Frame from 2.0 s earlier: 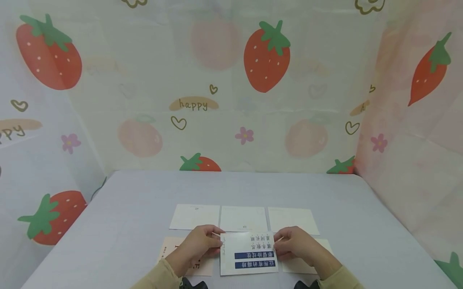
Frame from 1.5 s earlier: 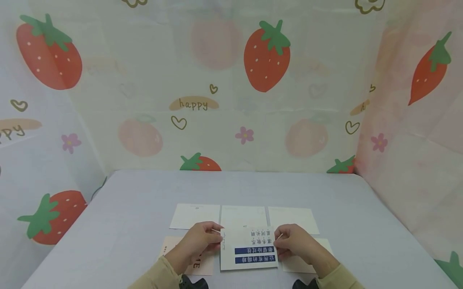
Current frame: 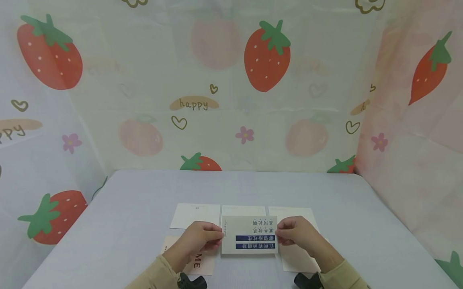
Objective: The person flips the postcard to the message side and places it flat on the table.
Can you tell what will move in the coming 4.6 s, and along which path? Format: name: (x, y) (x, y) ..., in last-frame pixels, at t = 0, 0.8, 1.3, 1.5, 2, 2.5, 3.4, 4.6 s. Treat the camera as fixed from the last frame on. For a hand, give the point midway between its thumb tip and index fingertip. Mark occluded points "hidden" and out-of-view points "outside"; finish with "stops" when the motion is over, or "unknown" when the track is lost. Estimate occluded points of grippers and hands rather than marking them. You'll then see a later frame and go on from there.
white postcard with blue stripes and Chinese text: (250, 234) (249, 232) (248, 232) (247, 232) (249, 236) (247, 237) (247, 239) (247, 247)

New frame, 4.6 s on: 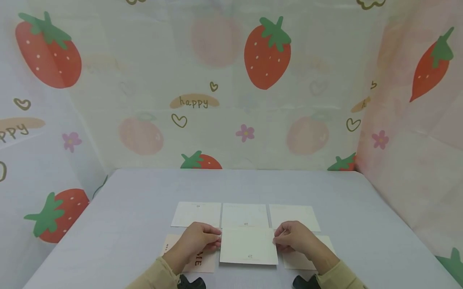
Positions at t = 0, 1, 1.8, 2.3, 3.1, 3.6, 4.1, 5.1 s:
left hand: (219, 230) (221, 232) (222, 231) (223, 231) (213, 226) (203, 225) (189, 223) (163, 225)
right hand: (268, 233) (270, 236) (271, 235) (272, 234) (268, 224) (254, 221) (237, 223) (217, 235)

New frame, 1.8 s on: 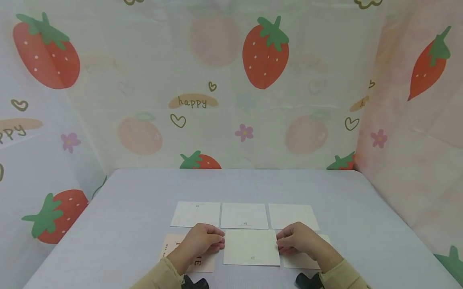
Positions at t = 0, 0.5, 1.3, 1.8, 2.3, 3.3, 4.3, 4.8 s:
left hand: (222, 231) (222, 231) (213, 226) (202, 225) (188, 223) (162, 226) stops
right hand: (270, 235) (271, 233) (268, 223) (253, 221) (236, 222) (217, 235) (215, 239) (215, 239)

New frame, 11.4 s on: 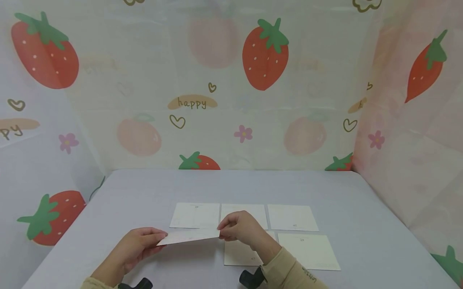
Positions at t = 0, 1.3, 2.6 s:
pink TIME WILL TELL postcard: (190, 236) (192, 238) (193, 246)
right hand: (217, 225) (219, 228) (219, 237)

